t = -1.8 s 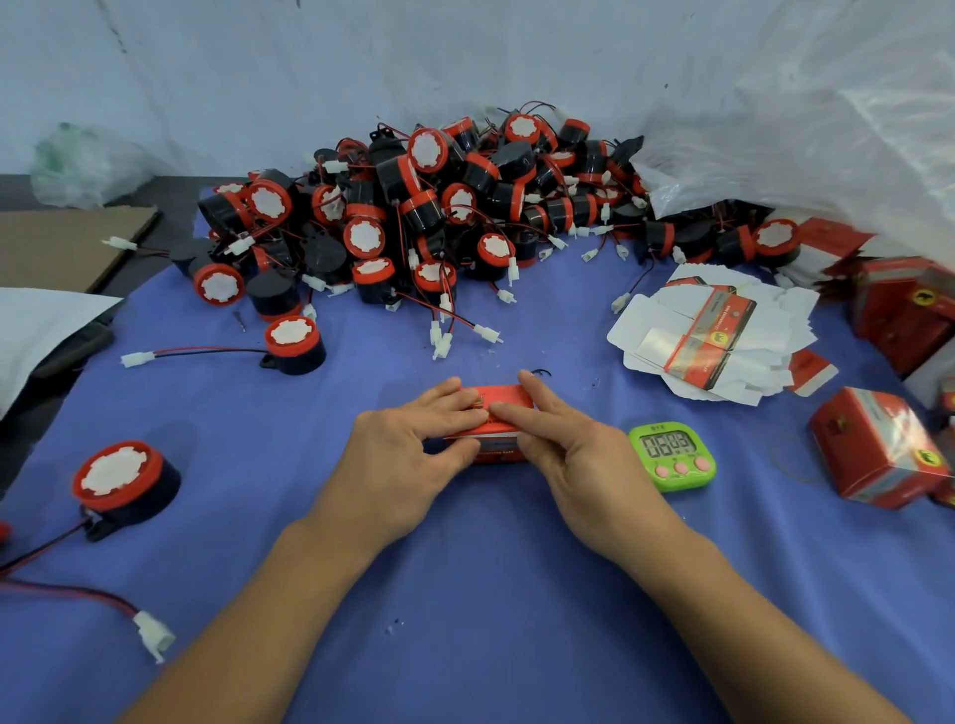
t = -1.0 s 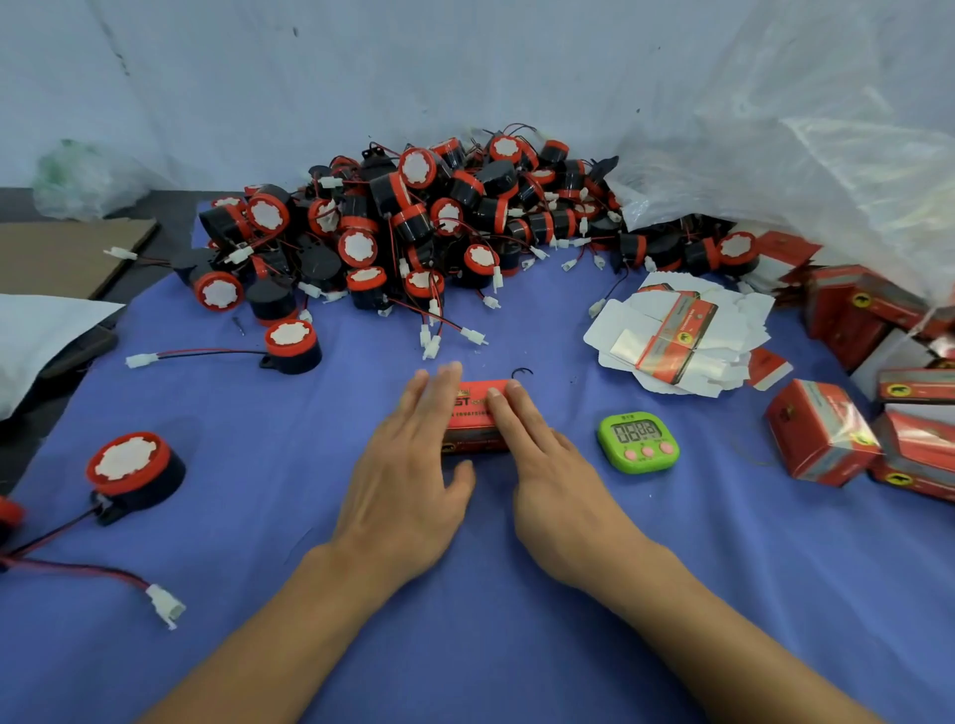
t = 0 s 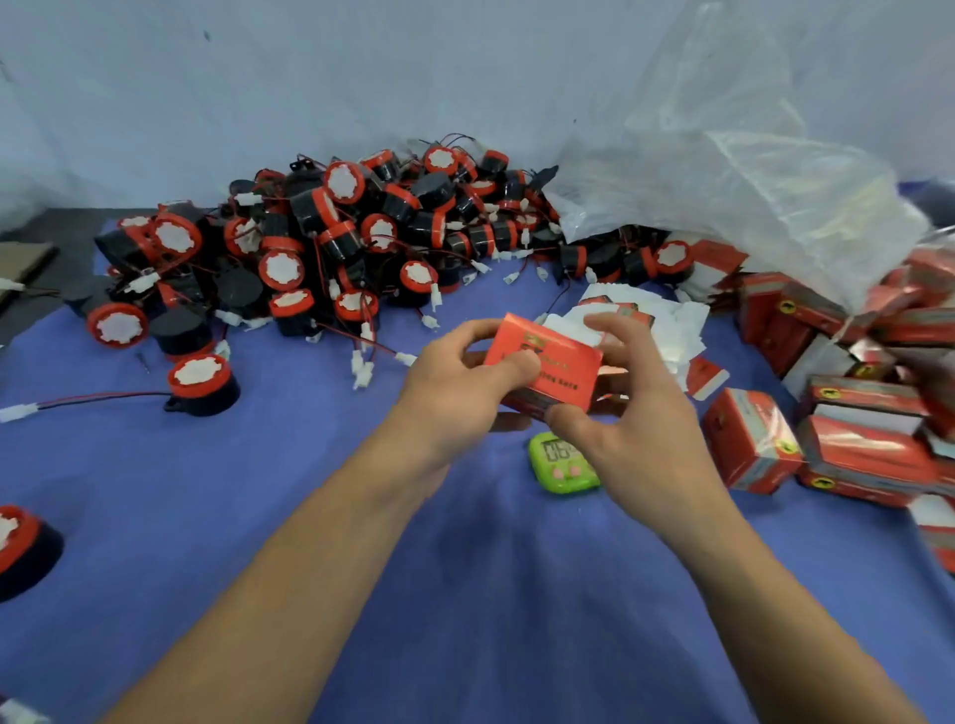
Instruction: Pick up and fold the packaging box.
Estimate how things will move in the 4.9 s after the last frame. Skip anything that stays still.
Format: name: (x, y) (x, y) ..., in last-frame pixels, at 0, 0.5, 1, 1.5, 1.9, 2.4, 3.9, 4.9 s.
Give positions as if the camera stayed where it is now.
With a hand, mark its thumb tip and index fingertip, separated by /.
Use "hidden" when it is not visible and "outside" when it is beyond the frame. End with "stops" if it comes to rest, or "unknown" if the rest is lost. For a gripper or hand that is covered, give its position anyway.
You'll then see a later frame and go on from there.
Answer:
red packaging box: (543, 369) (646, 348) (738, 330) stops
red and white folding box: (634, 325) (626, 341) (591, 347) (598, 322) (583, 319) (395, 374) (340, 421) (400, 365)
left hand: (526, 356)/(520, 331) (615, 363)/(603, 327) (536, 350)/(546, 329) (611, 399)/(616, 369) (594, 394)/(596, 370) (366, 385)/(383, 355) (353, 410)/(332, 314) (399, 433)/(405, 370)
right hand: (547, 410)/(572, 334) (729, 401)/(734, 359) (605, 396)/(598, 369) (614, 349)/(592, 331) (621, 330)/(596, 311) (455, 392)/(433, 371) (342, 437)/(334, 371) (429, 421)/(416, 379)

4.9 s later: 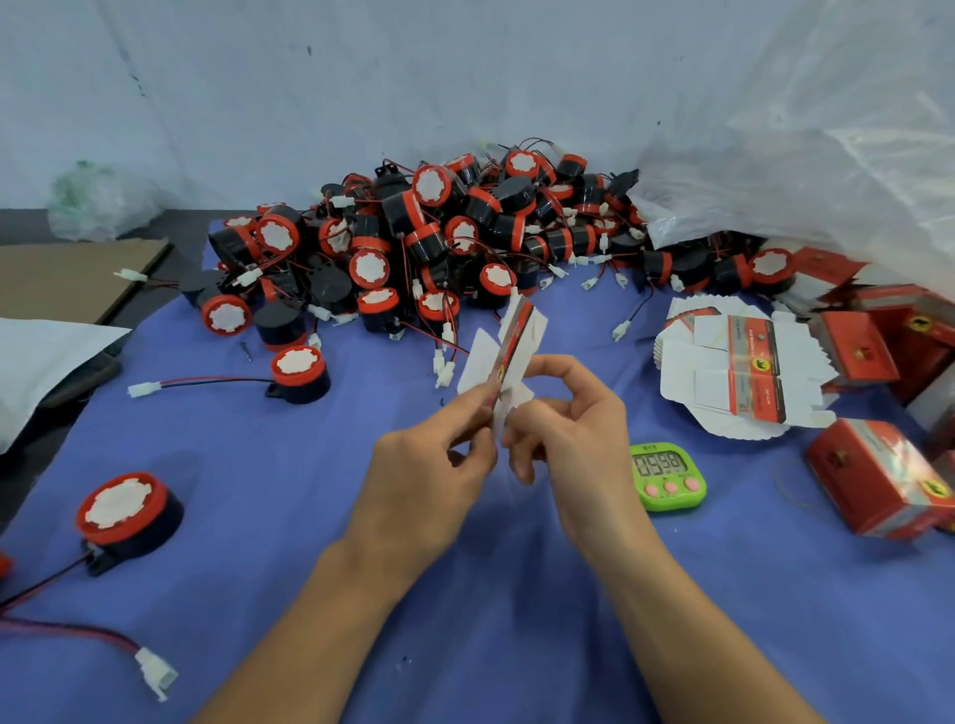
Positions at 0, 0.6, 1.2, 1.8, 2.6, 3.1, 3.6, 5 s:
red and white folding box: (504, 366) (518, 379) (478, 400) (470, 418) (455, 416) (483, 426) (492, 434) (489, 472)
left hand: (488, 435)/(499, 371) (476, 424)/(487, 410) (412, 401)/(415, 384) (443, 411)/(472, 400) (387, 379)/(433, 408) (465, 422)/(475, 384) (502, 443)/(497, 371) (492, 440)/(511, 426)
right hand: (520, 424)/(509, 381) (495, 415)/(519, 405) (504, 425)/(510, 422) (506, 414)/(515, 436) (492, 408)/(481, 416) (503, 423)/(515, 387) (509, 403)/(509, 404) (519, 446)/(491, 426)

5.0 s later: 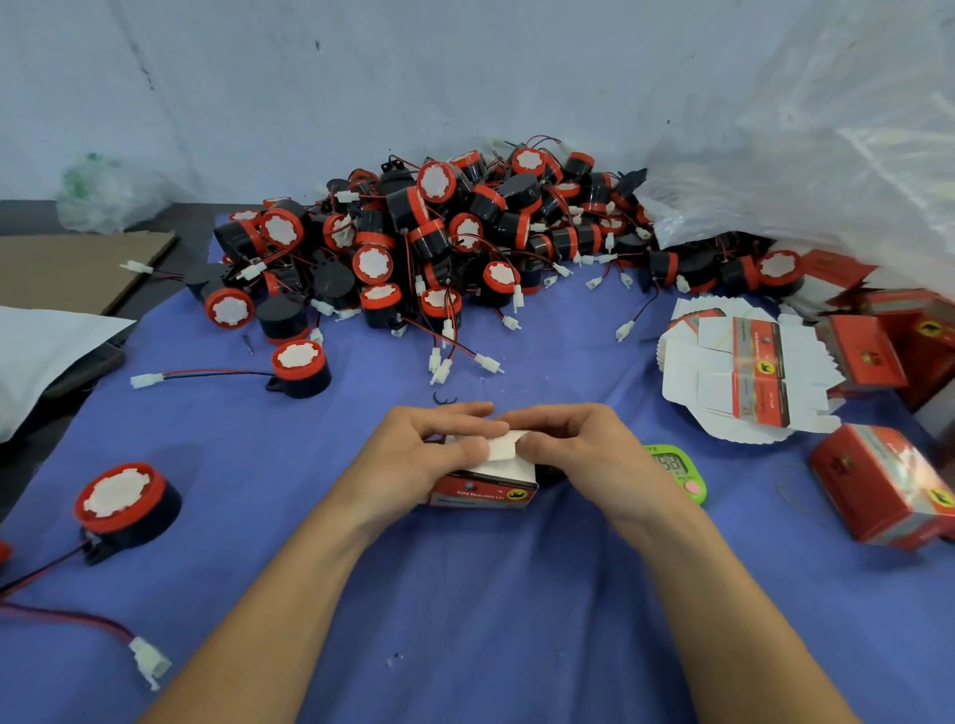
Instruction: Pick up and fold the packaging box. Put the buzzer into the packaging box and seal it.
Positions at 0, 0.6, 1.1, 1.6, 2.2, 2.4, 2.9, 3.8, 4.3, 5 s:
red and white folding box: (486, 470) (485, 468) (482, 463) (472, 454) (453, 426) (427, 425) (402, 407) (417, 409) (428, 413) (434, 427)
red and black wired buzzer: (382, 306) (382, 306) (382, 306) (382, 306) (382, 306) (382, 306) (382, 306) (513, 367) (528, 460) (507, 420)
left hand: (490, 438)/(509, 425) (480, 465)/(496, 419) (473, 445)/(497, 423) (447, 385)/(472, 397) (433, 389)/(438, 362) (378, 389)/(382, 362) (341, 365)/(331, 340) (351, 371)/(359, 362) (366, 377)/(374, 366) (399, 369)/(397, 379)
right hand: (517, 445)/(489, 424) (506, 449)/(490, 430) (497, 448)/(485, 426) (500, 424)/(478, 418) (528, 484)/(494, 442) (479, 482)/(462, 442) (449, 336)/(433, 330) (556, 323)/(527, 325) (574, 465)/(505, 430) (529, 440)/(523, 374)

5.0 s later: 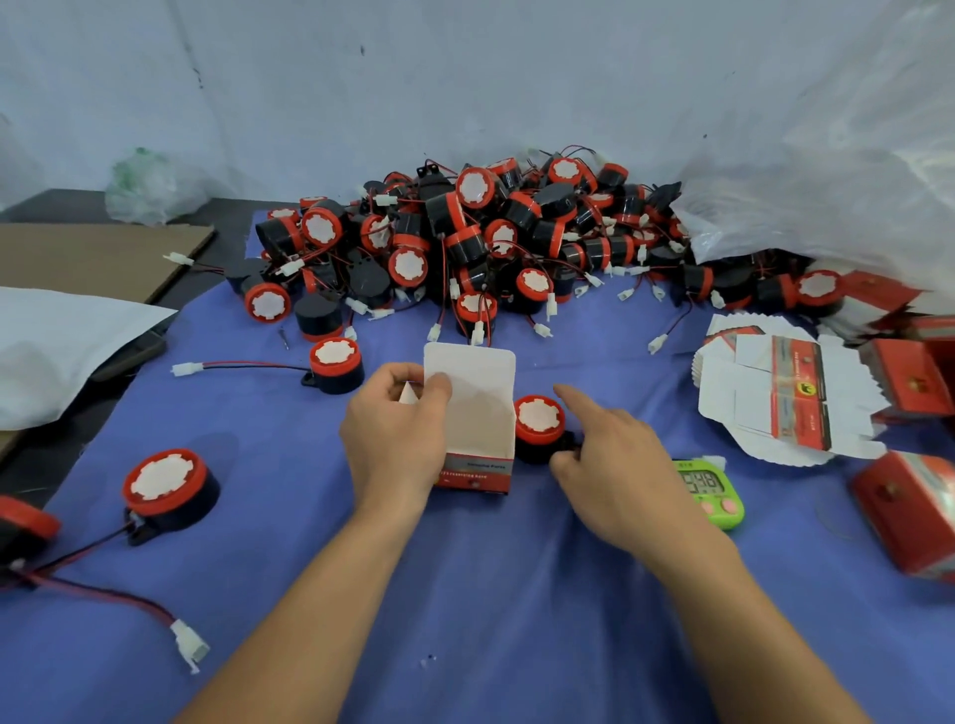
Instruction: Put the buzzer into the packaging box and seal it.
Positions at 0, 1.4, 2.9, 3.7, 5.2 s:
red and white folding box: (469, 430) (515, 425) (517, 425) (527, 430) (532, 433)
red and black wired buzzer: (540, 427) (519, 415) hidden (526, 432) (526, 435)
left hand: (436, 371)/(434, 380) (474, 405)/(497, 359) (515, 419)/(510, 373) (523, 429)/(526, 382) (514, 435)/(525, 389)
right hand: (562, 448)/(556, 381) (544, 439)/(540, 415) (519, 420)/(500, 410) (568, 428)/(556, 421) (558, 418)/(539, 410)

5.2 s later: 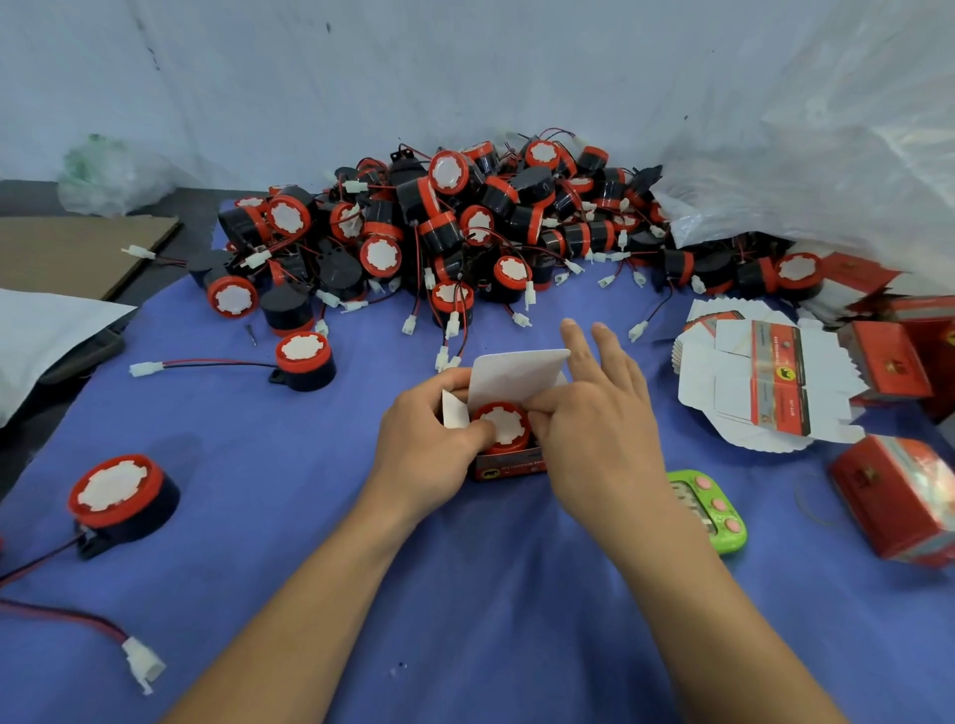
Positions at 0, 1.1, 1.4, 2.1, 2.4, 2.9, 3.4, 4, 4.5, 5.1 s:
red and white folding box: (507, 427) (524, 428) (518, 428) (505, 445) (511, 441) (511, 444) (512, 451) (516, 444) (523, 443) (516, 438)
red and black wired buzzer: (503, 428) (504, 430) (505, 432) (490, 452) (497, 444) (497, 451) (504, 457) hidden hidden hidden
left hand: (489, 429)/(501, 381) (492, 422)/(501, 376) (505, 395)/(488, 354) (458, 359)/(507, 398) (492, 402)/(508, 406) (488, 410)/(514, 416) (502, 428)/(523, 416) (516, 435)/(517, 395) (529, 457)/(529, 402) (526, 448)/(521, 404)
right hand: (536, 410)/(517, 402) (572, 390)/(577, 403) (547, 398)/(557, 380) (508, 436)/(506, 412) (529, 414)/(512, 412) (532, 423)/(504, 409) (516, 436)/(508, 415) (542, 414)/(527, 431) (533, 420)/(520, 420) (540, 435)/(528, 425)

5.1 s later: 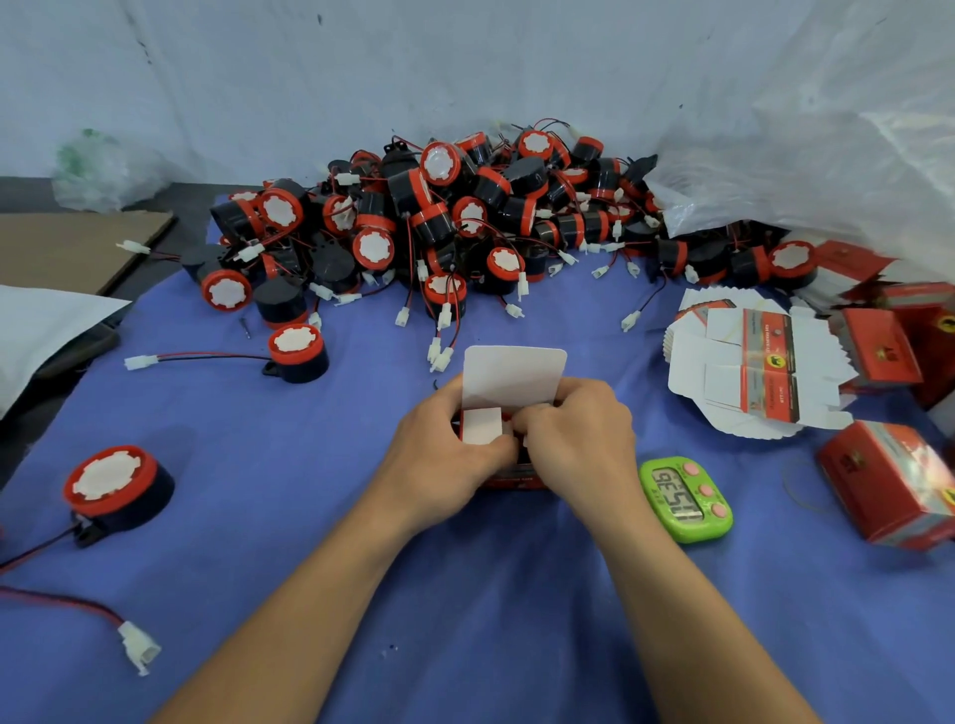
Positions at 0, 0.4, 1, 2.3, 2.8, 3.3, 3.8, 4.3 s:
red and white folding box: (506, 427) (506, 436) (506, 440) (499, 460) (507, 467) (502, 453) (509, 455) (513, 457)
red and black wired buzzer: hidden (494, 450) hidden hidden hidden (490, 462) (515, 457) (517, 463)
left hand: (515, 436)/(510, 393) (511, 422)/(510, 397) (522, 433)/(521, 402) (437, 477)/(506, 429) (490, 465)/(523, 411) (496, 403)/(502, 381) (490, 415)/(498, 433) (500, 421)/(503, 437)
right hand: (530, 424)/(519, 414) (510, 413)/(495, 412) (526, 414)/(485, 406) (551, 455)/(490, 419) (488, 499)/(501, 396) (519, 444)/(507, 420) (542, 440)/(518, 398) (552, 465)/(513, 417)

